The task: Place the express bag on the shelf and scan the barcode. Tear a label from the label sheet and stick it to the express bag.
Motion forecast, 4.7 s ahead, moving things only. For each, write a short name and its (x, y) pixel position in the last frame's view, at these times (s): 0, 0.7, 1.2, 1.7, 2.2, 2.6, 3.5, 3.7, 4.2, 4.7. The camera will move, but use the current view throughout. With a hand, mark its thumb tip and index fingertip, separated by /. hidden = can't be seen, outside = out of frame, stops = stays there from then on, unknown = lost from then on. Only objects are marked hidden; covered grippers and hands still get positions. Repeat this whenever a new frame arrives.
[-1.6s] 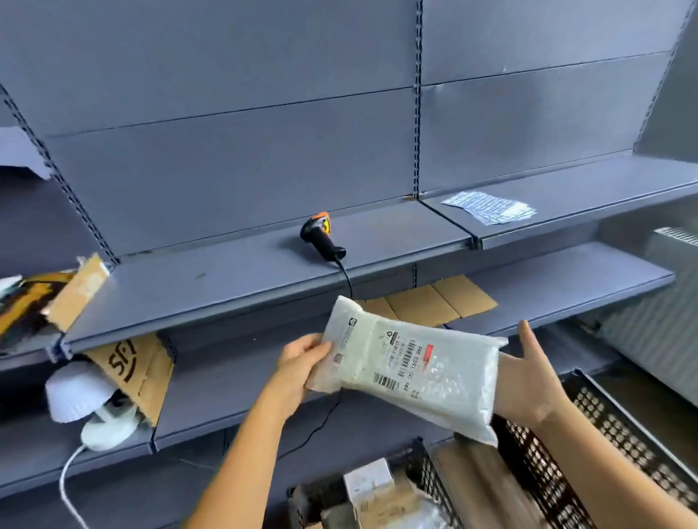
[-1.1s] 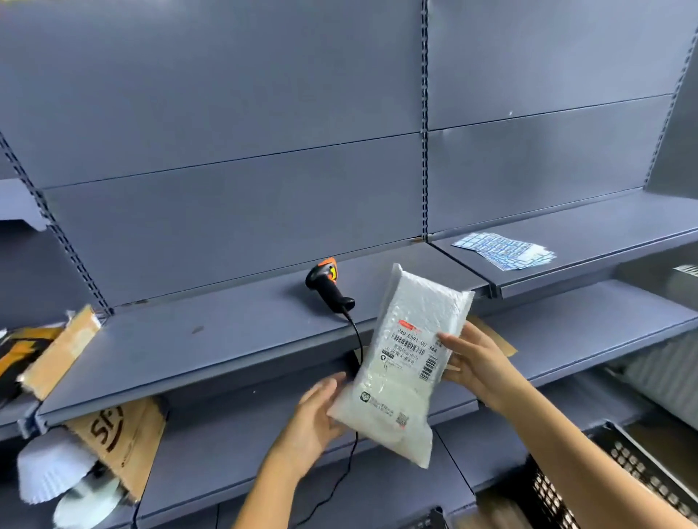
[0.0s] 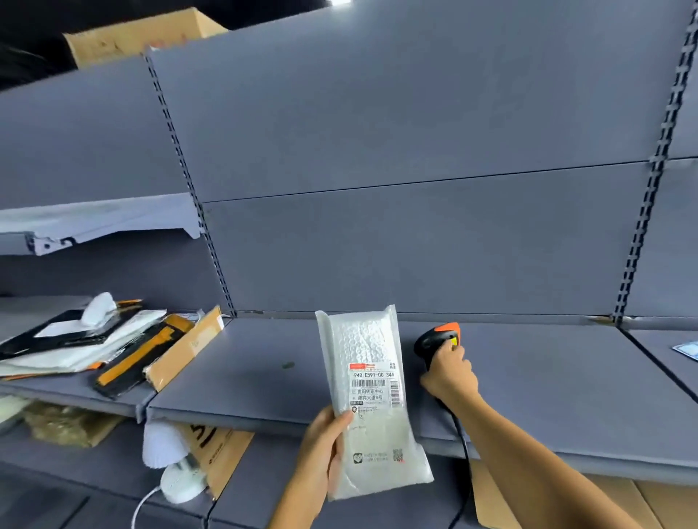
white padded express bag: (371, 401) (463, 349) (500, 354) (494, 354) (472, 351) (468, 353) (667, 348) outside outside outside
black and orange barcode scanner: (438, 349) (533, 415) (575, 427) (575, 427) (586, 381) (540, 367) (528, 365) stops
blue-bordered label sheet with writing: (688, 350) (688, 350) (688, 350) (688, 350) (688, 350) (688, 350) (688, 350) (688, 350) outside outside
left hand: (354, 415)/(361, 401) (447, 364)/(453, 354) (477, 367)/(486, 357) (475, 365)/(479, 358) (446, 360)/(456, 355) (439, 363)/(450, 355) (603, 357)/(617, 349) (656, 381)/(660, 388) (639, 378)/(627, 390) outside/(688, 367)
right hand: (424, 373)/(449, 347) (501, 408)/(505, 396) (541, 421)/(545, 410) (537, 423)/(535, 409) (557, 365)/(555, 361) (518, 380)/(529, 370) outside outside outside outside

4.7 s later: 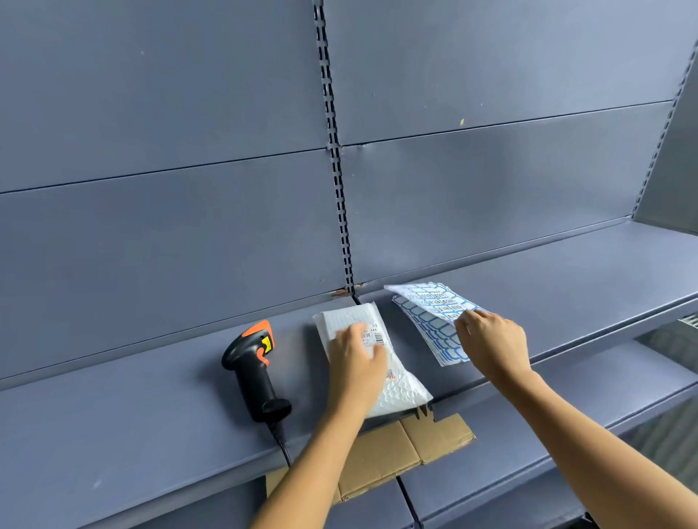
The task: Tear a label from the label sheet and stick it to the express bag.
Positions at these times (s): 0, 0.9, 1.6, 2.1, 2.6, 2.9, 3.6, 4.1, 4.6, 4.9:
blue-bordered label sheet with writing: (436, 302) (439, 328) (439, 304) (436, 299) (402, 288) (390, 283) (400, 282) (429, 311) (454, 314) (443, 320)
small blue-bordered sticker label: hidden hidden hidden hidden hidden hidden (449, 320) (435, 317) (421, 315) (411, 311)
left hand: (374, 339)/(367, 327) (405, 327)/(407, 317) (453, 325)/(448, 320) (450, 320)/(448, 323) (449, 321)/(447, 326) (446, 318)/(446, 323) (440, 319)/(445, 324) (426, 316)/(430, 321) (411, 314)/(415, 318) (407, 312)/(409, 316)
right hand: (471, 337)/(476, 343) (478, 326)/(476, 322) (457, 328)/(458, 319) (456, 325)/(457, 316) (455, 322)/(457, 316) (455, 320)/(458, 314) (460, 327)/(465, 320) (481, 337)/(488, 331) (516, 335)/(508, 335) (444, 301)/(447, 312)

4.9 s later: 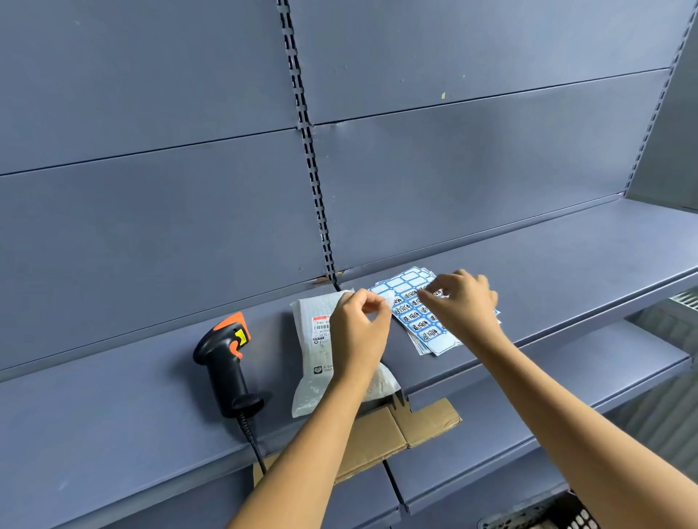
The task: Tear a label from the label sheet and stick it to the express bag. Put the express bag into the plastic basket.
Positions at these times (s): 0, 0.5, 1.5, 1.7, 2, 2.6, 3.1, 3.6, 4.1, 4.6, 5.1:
white padded express bag: (321, 352) (321, 352) (334, 351) (334, 351) (339, 348) (447, 499) outside outside outside outside outside
small blue-bordered sticker label: (386, 300) (374, 302) (361, 348) (360, 348) (363, 348) (498, 502) outside outside outside outside outside
left hand: (382, 301)/(384, 306) (369, 314)/(361, 308) (314, 350)/(305, 340) (318, 352)/(309, 343) (323, 354)/(314, 335) (343, 458)/(355, 459) outside outside outside outside outside
right hand: (422, 289)/(424, 300) (375, 301)/(390, 312) (350, 327)/(374, 329) (361, 336)/(388, 349) (353, 375)/(354, 362) outside/(484, 453) outside outside outside outside outside

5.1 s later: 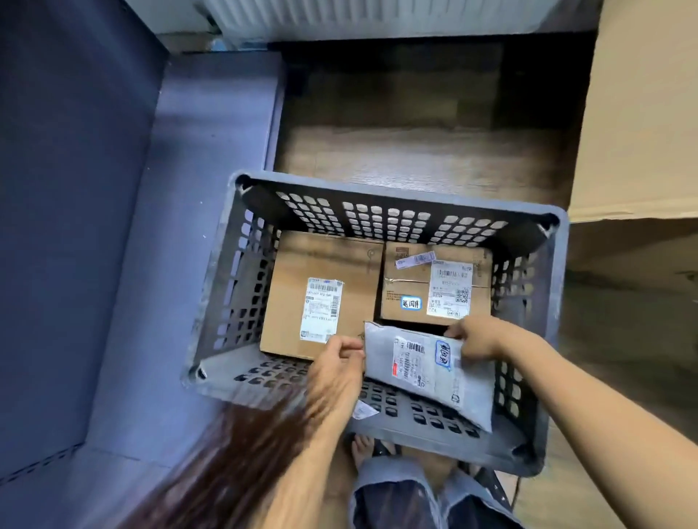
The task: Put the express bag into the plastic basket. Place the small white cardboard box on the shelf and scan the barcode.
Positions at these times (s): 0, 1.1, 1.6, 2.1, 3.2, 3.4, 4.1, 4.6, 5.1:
left hand: (355, 353)/(367, 349) (174, 421)/(193, 410) unknown
right hand: (468, 353)/(454, 345) (456, 207)/(367, 135) unknown

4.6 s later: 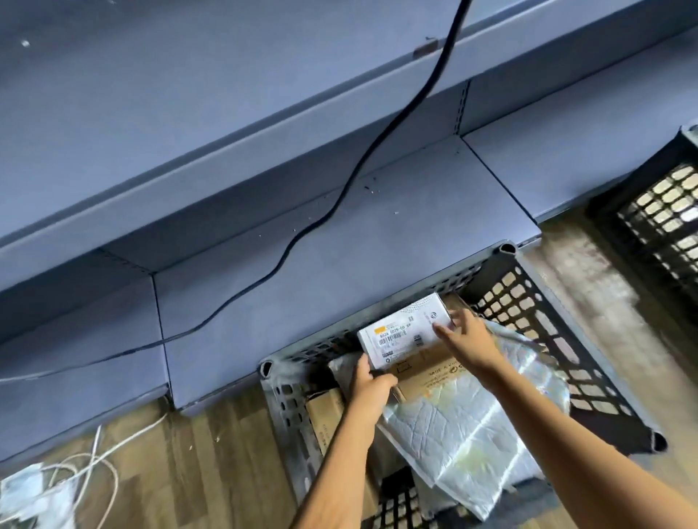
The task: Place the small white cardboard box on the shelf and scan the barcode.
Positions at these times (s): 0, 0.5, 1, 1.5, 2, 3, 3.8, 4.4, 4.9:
small white cardboard box: (406, 332) (458, 304) hidden hidden hidden hidden hidden hidden hidden
left hand: (392, 382)/(381, 353) (362, 333)/(334, 325) unknown
right hand: (430, 325)/(443, 319) (552, 245)/(563, 251) unknown

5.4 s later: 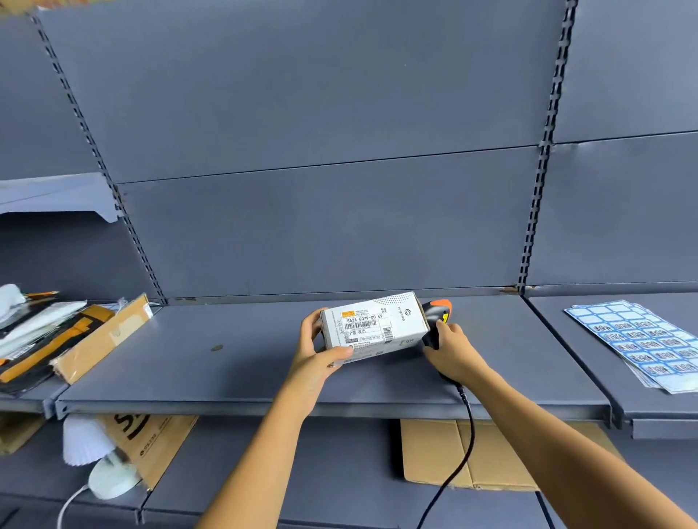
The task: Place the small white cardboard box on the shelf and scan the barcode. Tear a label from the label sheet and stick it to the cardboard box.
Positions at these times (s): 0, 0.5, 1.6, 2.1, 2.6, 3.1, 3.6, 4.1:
black and orange barcode scanner: (438, 329) (442, 335) (462, 329) stops
blue-bordered label sheet with writing: (641, 344) (641, 344) (641, 344) (641, 344) (655, 350) (660, 346) (691, 297) (678, 299)
small white cardboard box: (375, 326) (387, 329) (600, 333) (597, 333) (594, 333) (595, 335) (585, 346) (620, 354)
left hand: (352, 353)/(336, 311) (364, 353)/(349, 311) (579, 341)/(553, 300) (577, 343)/(551, 305) (571, 344)/(549, 304) (576, 345)/(549, 305) (561, 332)/(543, 318) (683, 292)/(676, 291)
right hand: (425, 346)/(431, 337) (425, 359)/(429, 326) outside (671, 370)/outside (691, 374)/outside outside outside (671, 304)/(670, 289)

